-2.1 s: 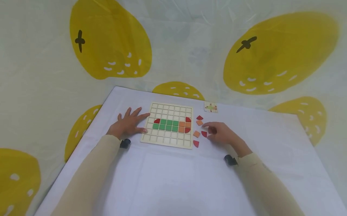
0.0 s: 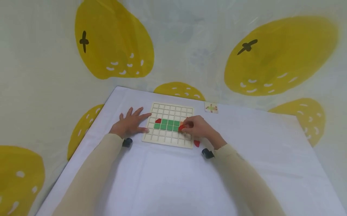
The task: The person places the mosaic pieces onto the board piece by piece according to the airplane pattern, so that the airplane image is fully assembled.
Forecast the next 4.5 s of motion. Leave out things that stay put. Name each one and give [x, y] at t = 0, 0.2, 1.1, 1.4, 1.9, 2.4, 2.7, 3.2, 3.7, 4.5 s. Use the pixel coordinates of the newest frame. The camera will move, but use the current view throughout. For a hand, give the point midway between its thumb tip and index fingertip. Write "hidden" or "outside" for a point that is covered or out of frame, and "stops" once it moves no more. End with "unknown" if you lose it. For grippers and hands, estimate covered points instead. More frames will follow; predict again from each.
red quarter-circle mosaic piece: [182, 128] [177, 127] [161, 126] [156, 125] [153, 124] stops
right hand: [185, 130] [181, 130] [165, 128] [160, 127] [156, 125] [155, 126] [155, 126] [155, 126] [154, 125] [195, 130]

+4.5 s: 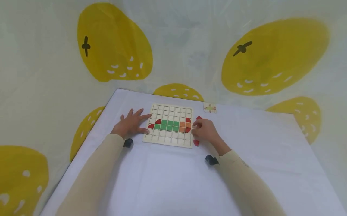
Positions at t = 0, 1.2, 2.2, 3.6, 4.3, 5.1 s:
orange square mosaic piece: hidden [193, 129] [181, 125] [173, 119] stops
right hand: [194, 129] [196, 131] [184, 129] [175, 121] [174, 119] [174, 118]

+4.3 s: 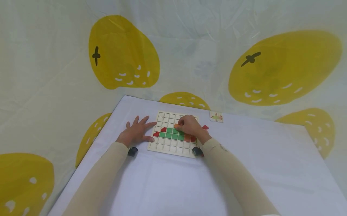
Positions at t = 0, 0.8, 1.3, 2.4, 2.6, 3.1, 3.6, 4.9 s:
red quarter-circle mosaic piece: [202, 153] [202, 153] [202, 153] [201, 156] [201, 154] [196, 144] [191, 138] [181, 127]
right hand: [179, 128] [180, 126] [197, 142] [205, 157] [206, 156] [201, 146] [195, 140] [185, 128]

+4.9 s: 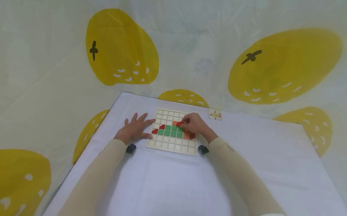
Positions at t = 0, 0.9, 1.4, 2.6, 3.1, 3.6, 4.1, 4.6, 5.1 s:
right hand: [183, 126] [182, 121] [181, 120] [180, 119] [185, 119] [206, 129] [209, 131] [210, 132] [207, 133]

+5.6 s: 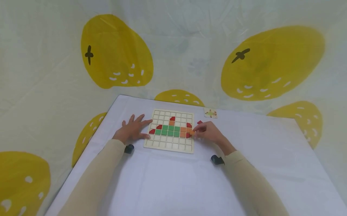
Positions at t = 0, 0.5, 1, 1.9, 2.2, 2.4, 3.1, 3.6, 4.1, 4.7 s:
orange square mosaic piece: [192, 133] [187, 135] [181, 137] [175, 138] [173, 138] [172, 138] stops
right hand: [197, 134] [191, 136] [184, 139] [177, 139] [176, 139] [175, 139] [173, 140] [173, 141] [177, 136] [204, 123]

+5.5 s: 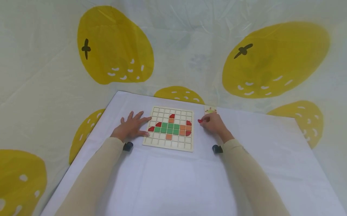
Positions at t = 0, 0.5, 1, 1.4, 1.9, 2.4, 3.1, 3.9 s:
red quarter-circle mosaic piece: [200, 121] [199, 123] [198, 125] [196, 127] [193, 129] [189, 132] [182, 137] [170, 142]
right hand: [204, 122] [203, 124] [202, 127] [201, 128] [197, 130] [193, 133] [185, 139] [174, 145]

